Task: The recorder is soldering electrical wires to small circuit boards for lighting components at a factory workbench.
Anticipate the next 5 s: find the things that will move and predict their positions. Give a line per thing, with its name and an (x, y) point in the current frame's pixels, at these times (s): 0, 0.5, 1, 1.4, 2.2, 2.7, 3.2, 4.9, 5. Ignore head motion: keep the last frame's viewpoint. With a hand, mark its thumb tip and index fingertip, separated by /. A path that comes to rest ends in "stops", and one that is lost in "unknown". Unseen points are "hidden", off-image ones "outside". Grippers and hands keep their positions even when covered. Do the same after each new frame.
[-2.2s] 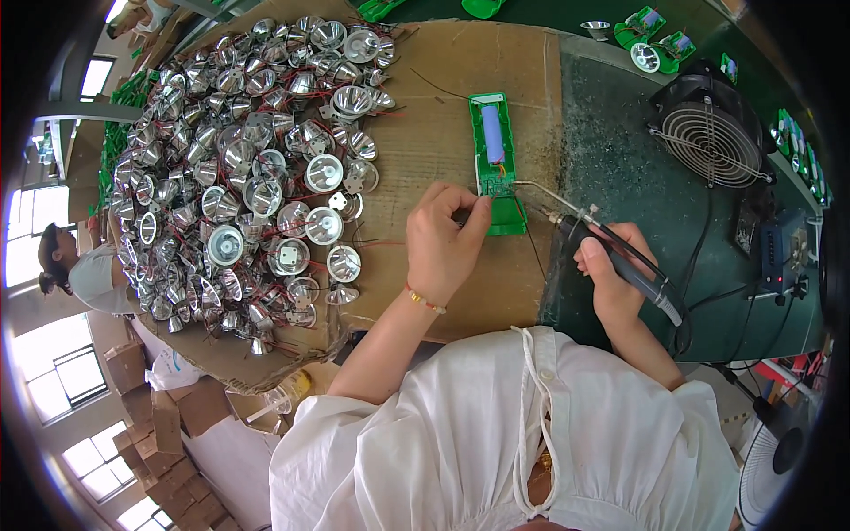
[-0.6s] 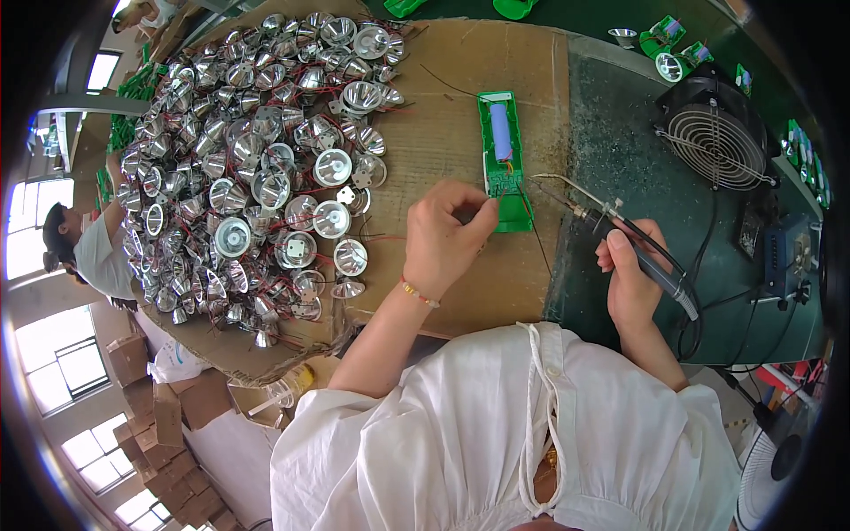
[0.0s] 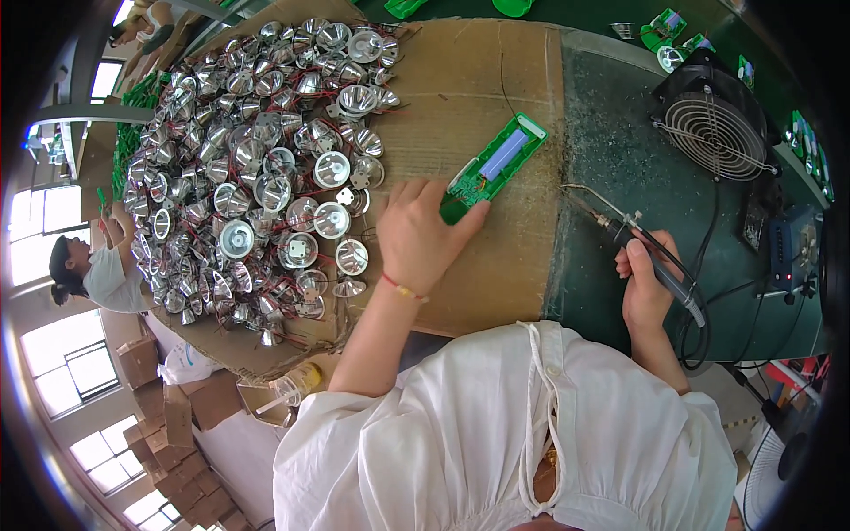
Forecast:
soldering iron with solder feed tube: (645, 252) (649, 249) (638, 266) (639, 260) (648, 256) (642, 267) (610, 270) (613, 265) (609, 261)
green flashlight housing with battery: (494, 167) (499, 165) outside (662, 26) stops
silver reflector cup with wires: hidden hidden (596, 3) (596, 20) stops
silver reflector cup with wires: (351, 256) (351, 256) hidden hidden hidden hidden (475, 268) stops
left hand: (475, 202)/(449, 190) (486, 198)/(452, 193) outside (506, 17)/(502, 24) (392, 227)/(390, 226) (398, 206)/(394, 212) (493, 204)/(484, 206) stops
right hand: (634, 237)/(633, 236) (635, 234)/(635, 231) (611, 250)/(618, 246) (615, 249)/(623, 244) (639, 244)/(642, 236) (625, 255)/(632, 244) (578, 253)/(590, 245) (583, 249)/(591, 240) (580, 245)/(587, 236)

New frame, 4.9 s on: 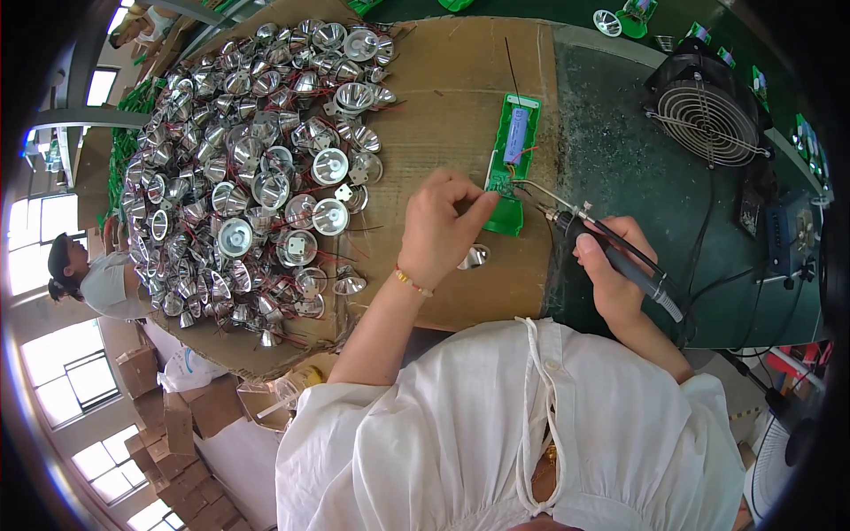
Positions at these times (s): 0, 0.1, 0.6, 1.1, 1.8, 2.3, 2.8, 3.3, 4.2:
soldering iron with solder feed tube: (611, 252) (607, 249) (613, 251) (646, 247) (638, 256) (647, 234) (629, 265) (599, 257) (619, 260)
green flashlight housing with battery: (511, 163) (511, 163) (511, 163) (506, 165) (620, 9) stops
green flashlight housing with battery: outside outside outside outside outside (499, 174) stops
silver reflector cup with wires: (474, 256) (473, 256) (478, 250) (480, 237) (559, 11) stops
silver reflector cup with wires: hidden hidden hidden hidden hidden hidden (440, 268) (445, 261) (455, 248)
left hand: (487, 195)/(479, 198) (490, 196)/(480, 201) (491, 196)/(477, 203) (480, 203)/(469, 204) (480, 29)/(464, 19) (430, 225)/(407, 209) (442, 228)/(437, 220) (482, 208)/(471, 214) (484, 224)/(480, 218)
right hand: (581, 237)/(588, 229) (578, 234)/(584, 225) (584, 232)/(590, 224) (629, 234)/(633, 227) (613, 239)/(622, 235) (637, 223)/(638, 218) (606, 254)/(613, 244) (567, 241)/(577, 235) (593, 246)/(600, 238)

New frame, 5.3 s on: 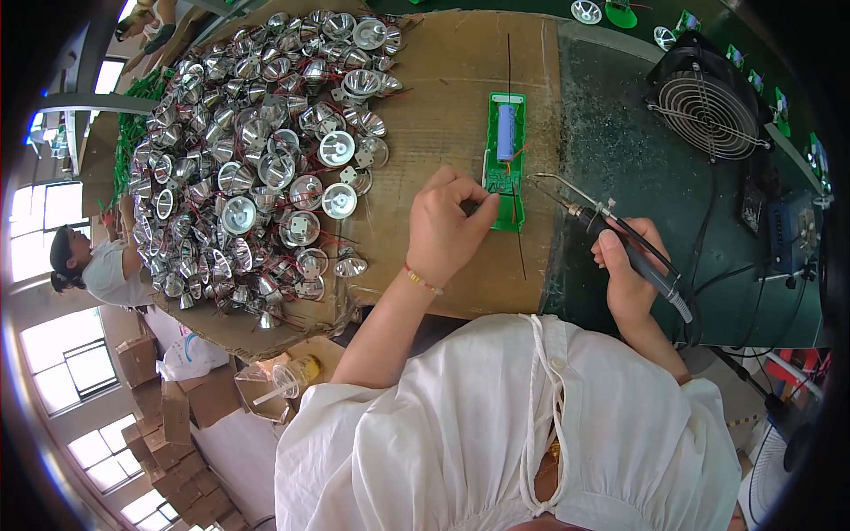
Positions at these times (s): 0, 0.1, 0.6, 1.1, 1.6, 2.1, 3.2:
soldering iron with solder feed tube: (630, 248) (630, 248) (644, 245) (642, 258) (648, 237) (649, 250) (605, 257)
green flashlight housing with battery: (503, 161) (501, 161) (516, 103) outside stops
green flashlight housing with battery: outside outside outside outside (497, 148) (497, 165) (497, 165)
silver reflector cup with wires: hidden hidden (491, 177) outside stops
silver reflector cup with wires: hidden hidden hidden hidden hidden (428, 145) (465, 216)
left hand: (490, 196)/(482, 199) (490, 197)/(483, 199) (494, 134)/(487, 141) (443, 1)/outside (509, 212)/(479, 161) (426, 153)/(403, 142) (488, 207)/(479, 209)
right hand: (604, 231)/(610, 223) (606, 232)/(612, 224) (628, 232)/(631, 227) (620, 241)/(625, 238) (635, 219)/(634, 217) (637, 234)/(636, 231) (575, 245)/(585, 235)

